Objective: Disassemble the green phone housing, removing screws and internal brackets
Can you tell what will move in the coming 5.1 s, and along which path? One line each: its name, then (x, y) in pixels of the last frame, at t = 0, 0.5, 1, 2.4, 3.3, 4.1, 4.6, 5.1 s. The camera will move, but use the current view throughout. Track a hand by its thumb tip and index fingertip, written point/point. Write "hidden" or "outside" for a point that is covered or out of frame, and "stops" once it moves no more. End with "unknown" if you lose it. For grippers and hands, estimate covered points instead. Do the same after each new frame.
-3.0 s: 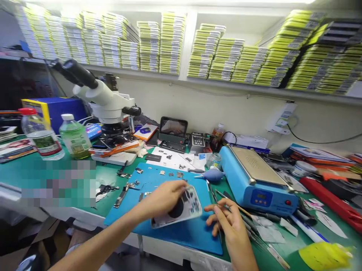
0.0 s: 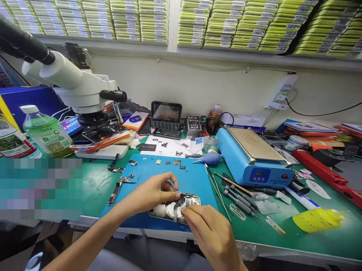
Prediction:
left hand: (181, 194)/(176, 191) (161, 200)/(165, 199) (164, 199)/(169, 199) (163, 201)/(168, 205) (182, 195)/(184, 198) (181, 195)/(185, 198) (180, 195)/(187, 195) (187, 194)/(189, 197)
right hand: (190, 214)/(183, 210) (190, 207)/(184, 207) (188, 207)/(183, 206) (188, 208)/(181, 210) (197, 197)/(197, 200) stops

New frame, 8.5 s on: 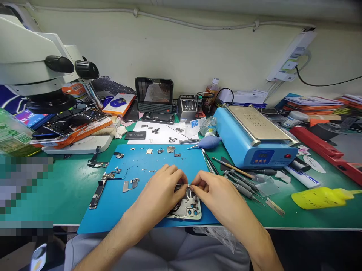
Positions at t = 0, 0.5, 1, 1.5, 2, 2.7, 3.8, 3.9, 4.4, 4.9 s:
metal tweezers: (210, 163) (210, 163) (210, 163) (210, 163) (210, 163) (210, 163) (238, 179) (237, 186) (204, 221) (190, 208)
left hand: (184, 183)/(183, 186) (183, 183)/(184, 186) (182, 182)/(183, 186) (183, 183)/(183, 186) (182, 182)/(183, 186) (168, 191)/(174, 190) (166, 199)/(173, 197) (165, 199)/(174, 195) (164, 198)/(179, 188) (165, 199)/(177, 193)
right hand: (195, 184)/(196, 191) (196, 184)/(197, 195) (196, 183)/(197, 195) (197, 184)/(198, 198) (196, 183)/(197, 196) (195, 185)/(192, 190) (235, 177)/(247, 165) (235, 188)/(251, 166) (205, 228)/(201, 222) (205, 235)/(193, 227)

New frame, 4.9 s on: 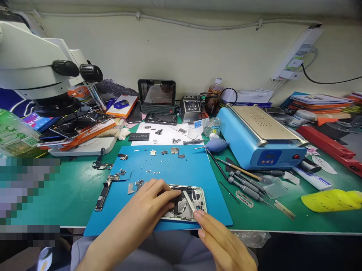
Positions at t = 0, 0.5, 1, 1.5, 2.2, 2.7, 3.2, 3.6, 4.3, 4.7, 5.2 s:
metal tweezers: (195, 211) (195, 210) (196, 211) hidden hidden hidden hidden (242, 194) stops
gray precision screwdriver: (249, 191) (249, 191) (249, 191) (249, 191) (241, 189) (237, 187) (225, 178) (198, 173) (209, 176) (199, 180) (199, 180)
left hand: (170, 202)/(182, 195) (165, 202)/(186, 195) (166, 202)/(187, 194) (173, 205)/(187, 194) (179, 223)/(185, 194) (183, 229)/(185, 193) (185, 232)/(185, 193) (188, 225)/(186, 191) (182, 203)/(187, 192) (177, 196)/(186, 194) (173, 193)/(187, 190)

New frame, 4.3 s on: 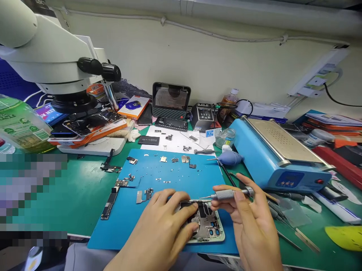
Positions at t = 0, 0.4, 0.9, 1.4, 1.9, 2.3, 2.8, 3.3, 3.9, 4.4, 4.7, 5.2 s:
pale green phone housing: (193, 223) (194, 224) (195, 223) (194, 223) (195, 231) (197, 229) (198, 229) (197, 229) (196, 228) (197, 225) stops
black wireless charging coil with flex cable: (192, 224) (193, 227) (193, 225) (193, 225) (192, 233) (193, 228) (195, 230) (196, 229) (195, 229) (196, 226) stops
gray precision screwdriver: (227, 195) (216, 198) (216, 199) (216, 198) (250, 209) (247, 238) (247, 233) (240, 233) (230, 231) (226, 226) (224, 225) (222, 225)
left hand: (196, 223)/(200, 209) (190, 213)/(199, 211) (186, 210)/(201, 207) (187, 211)/(200, 208) (183, 253)/(198, 211) (194, 248)/(201, 219) (196, 247)/(210, 216) (195, 246)/(205, 219) (194, 245)/(204, 228) (196, 246)/(203, 234) (197, 247)/(203, 232) (198, 248)/(204, 230)
right hand: (235, 187)/(233, 174) (213, 191)/(217, 180) (213, 190)/(216, 178) (214, 190)/(218, 178) (255, 209)/(264, 196) (243, 235)/(255, 227) (240, 231)/(255, 221) (234, 232)/(240, 222) (227, 231)/(226, 220) (221, 231)/(238, 222) (223, 229)/(227, 222) (221, 228)/(222, 222)

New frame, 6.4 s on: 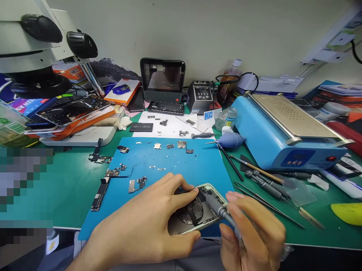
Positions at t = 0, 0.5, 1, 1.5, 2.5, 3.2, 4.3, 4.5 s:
pale green phone housing: (192, 210) (192, 211) (193, 210) (192, 211) (190, 210) (194, 216) (195, 219) (195, 219)
gray precision screwdriver: (219, 210) (220, 211) (223, 211) (224, 213) (217, 176) (226, 180) (223, 185) (222, 184)
left hand: (196, 236)/(200, 215) (195, 236)/(201, 215) (195, 235)/(203, 213) (195, 235)/(205, 213) (187, 237)/(199, 193) (195, 187)/(191, 181) (192, 192)/(193, 193) (191, 194)/(197, 189)
right hand: (226, 210)/(216, 209) (226, 211)/(228, 205) (226, 210)/(234, 206) (230, 215)/(236, 208) (218, 176)/(211, 173) (233, 181)/(231, 158) (229, 179)/(225, 160) (234, 178)/(227, 158)

